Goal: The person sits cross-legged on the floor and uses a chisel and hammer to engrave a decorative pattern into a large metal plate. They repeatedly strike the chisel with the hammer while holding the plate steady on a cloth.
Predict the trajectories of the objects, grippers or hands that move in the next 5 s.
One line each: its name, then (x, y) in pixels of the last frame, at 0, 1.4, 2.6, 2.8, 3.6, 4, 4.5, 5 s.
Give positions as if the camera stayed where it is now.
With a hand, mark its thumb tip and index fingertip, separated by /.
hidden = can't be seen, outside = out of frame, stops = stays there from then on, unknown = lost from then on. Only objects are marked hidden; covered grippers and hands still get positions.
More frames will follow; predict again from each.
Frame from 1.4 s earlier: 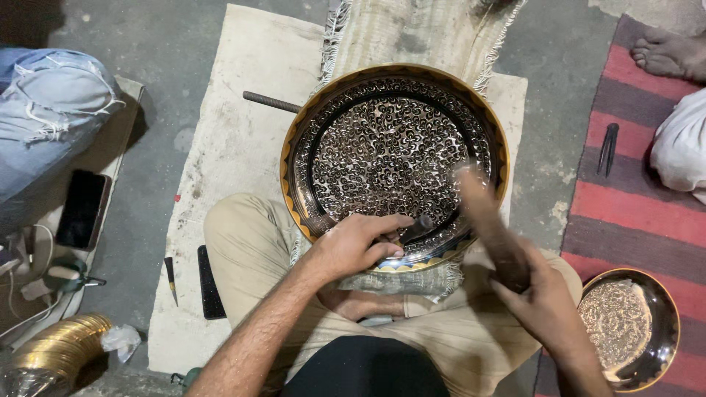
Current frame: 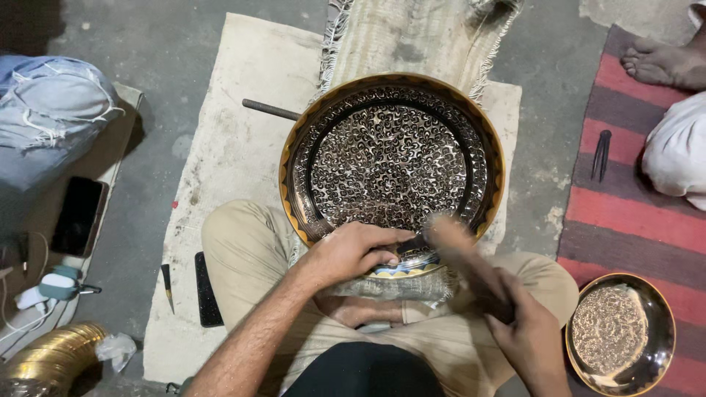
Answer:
wooden mallet stick: (472, 270) (468, 254) (485, 242) (488, 245) (457, 253) (450, 257) (463, 261) (480, 246)
small metal chisel: (413, 241) (399, 236) (402, 235) (404, 235) (403, 240) (401, 242) (391, 234) (397, 234)
left hand: (395, 261)/(412, 234) (384, 259)/(398, 228) (387, 256)/(401, 225) (387, 257)/(402, 225) (386, 258)/(401, 229) (385, 257)/(399, 232) (379, 257)/(393, 224) (383, 257)/(398, 226)
right hand: (486, 306)/(511, 268) (459, 311)/(489, 266) (471, 297)/(485, 251) (469, 297)/(490, 254) (469, 298)/(487, 263) (467, 303)/(486, 262) (458, 310)/(483, 269) (465, 300)/(486, 259)

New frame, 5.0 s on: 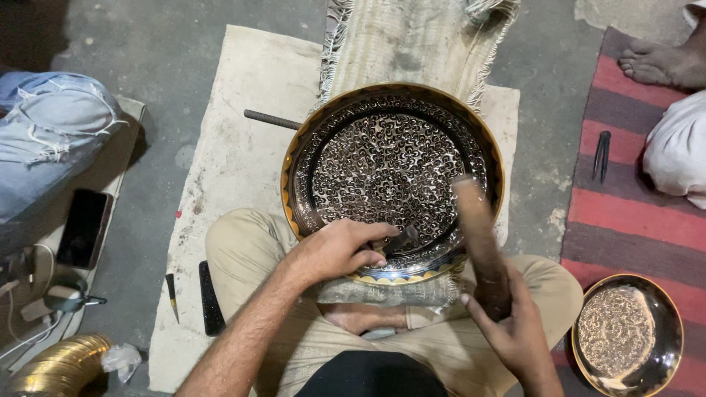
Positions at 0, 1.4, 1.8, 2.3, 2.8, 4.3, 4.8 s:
wooden mallet stick: (483, 249) (463, 270) (463, 274) (516, 276) (460, 280) (439, 220) (428, 228)
left hand: (386, 262)/(400, 231) (382, 264)/(399, 238) (382, 265)/(398, 240) (383, 267)/(400, 242) (380, 264)/(394, 240) (384, 256)/(387, 222) (381, 258)/(386, 227)
right hand: (469, 304)/(489, 263) (460, 317)/(483, 274) (459, 315)/(481, 277) (462, 308)/(494, 269) (479, 325)/(489, 280) (457, 275)/(474, 208) (462, 277)/(465, 215)

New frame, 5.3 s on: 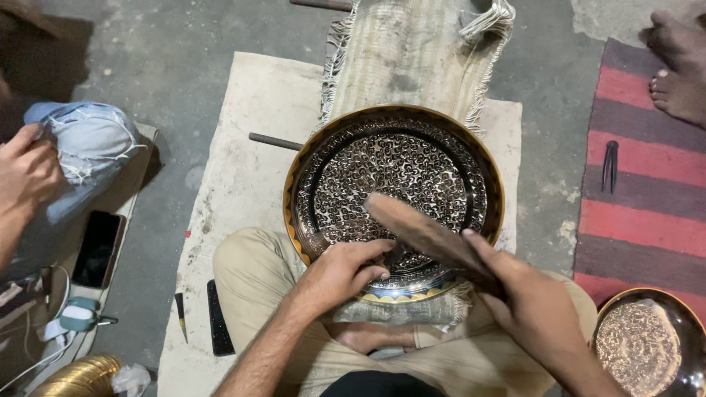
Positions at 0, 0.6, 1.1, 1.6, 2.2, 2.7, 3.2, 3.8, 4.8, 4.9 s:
wooden mallet stick: (434, 240) (487, 238) (484, 242) (478, 234) (455, 255) (462, 244) (432, 250) (462, 252) (522, 232) (454, 246)
right hand: (473, 292)/(473, 231) (477, 298)/(497, 237) (490, 301)/(511, 251) (476, 298)/(487, 240) (490, 307)/(490, 249) (469, 287)/(486, 251) (481, 292)/(489, 236) (483, 301)/(494, 250) (486, 282)/(506, 240) (491, 292)/(491, 238)

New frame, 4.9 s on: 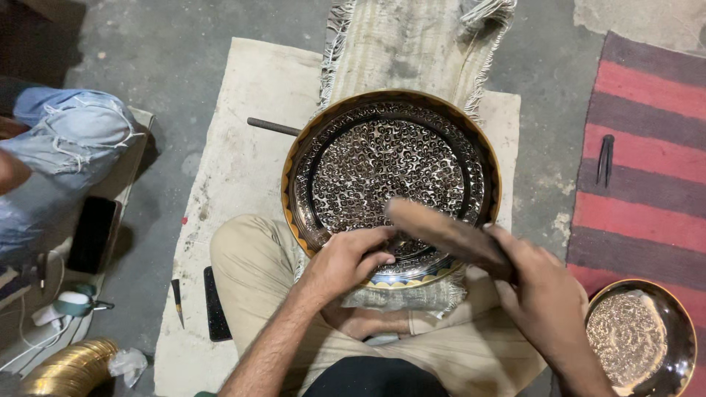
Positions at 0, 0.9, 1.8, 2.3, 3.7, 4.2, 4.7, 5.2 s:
wooden mallet stick: (450, 236) (454, 248) (469, 230) (456, 233) (483, 254) (455, 239) (496, 232) (470, 251)
right hand: (485, 282)/(487, 229) (488, 292)/(492, 240) (487, 269)/(504, 230) (486, 273)/(489, 221) (516, 301)/(524, 250) (500, 276)/(507, 226) (512, 284)/(513, 228) (504, 293)/(507, 242)

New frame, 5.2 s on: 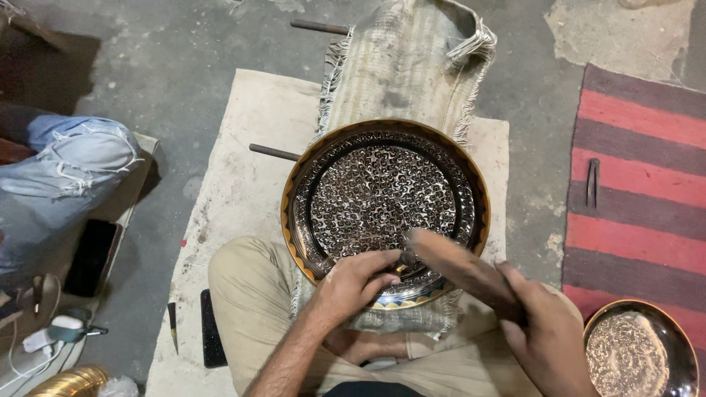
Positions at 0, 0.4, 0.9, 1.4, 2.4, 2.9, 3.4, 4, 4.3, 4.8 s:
wooden mallet stick: (466, 272) (473, 264) (536, 203) (359, 317) (474, 269) (475, 250) (448, 262) (509, 247) (447, 270) (471, 268)
small metal chisel: (403, 262) (381, 256) (366, 246) (243, 236) (393, 265) (393, 260) (394, 260) (392, 262) (389, 262) (386, 258)
left hand: (397, 279)/(399, 254) (381, 271)/(388, 248) (373, 275)/(369, 242) (267, 254)/(252, 228) (392, 290)/(398, 257) (390, 287)/(392, 251) (393, 287)/(391, 254) (386, 289)/(387, 253) (385, 287)/(385, 257) (382, 285)/(383, 248)
right hand: (501, 315)/(501, 262) (492, 313)/(500, 258) (496, 255)/(518, 231) (385, 368)/(383, 318) (458, 329)/(471, 289) (488, 304)/(490, 264) (483, 302)/(482, 265) (476, 304)/(491, 266) (484, 312)/(485, 259) (486, 322)/(499, 271)

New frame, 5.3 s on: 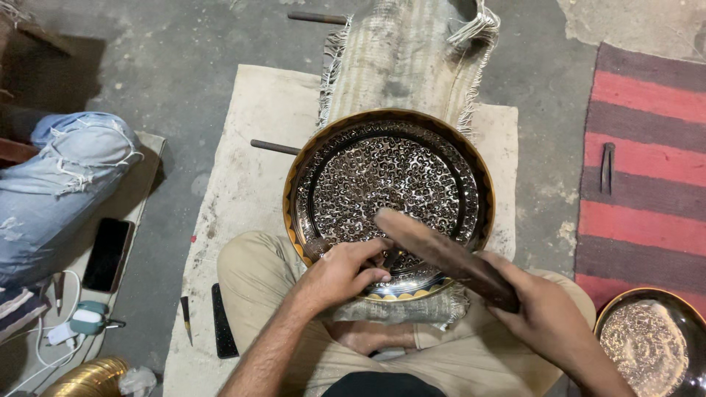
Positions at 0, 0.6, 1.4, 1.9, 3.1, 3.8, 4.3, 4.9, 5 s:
wooden mallet stick: (447, 257) (492, 224) (475, 247) (467, 268) (490, 289) (460, 273) (453, 287) (461, 288) (500, 286)
small metal chisel: (392, 255) (397, 251) (399, 255) (401, 260) (394, 258) (401, 262) (399, 267) stops
left hand: (389, 277)/(390, 245) (390, 276)/(393, 243) (388, 278)/(396, 247) (387, 281)/(400, 251) (385, 278)/(394, 246) (386, 282)/(398, 254) (386, 282)/(402, 258) stops
right hand: (482, 305)/(485, 256) (476, 291)/(487, 243) (479, 308)/(484, 258) (480, 320)/(494, 274) (483, 341)/(508, 303) (466, 318)/(477, 288) (474, 331)/(485, 300) stops

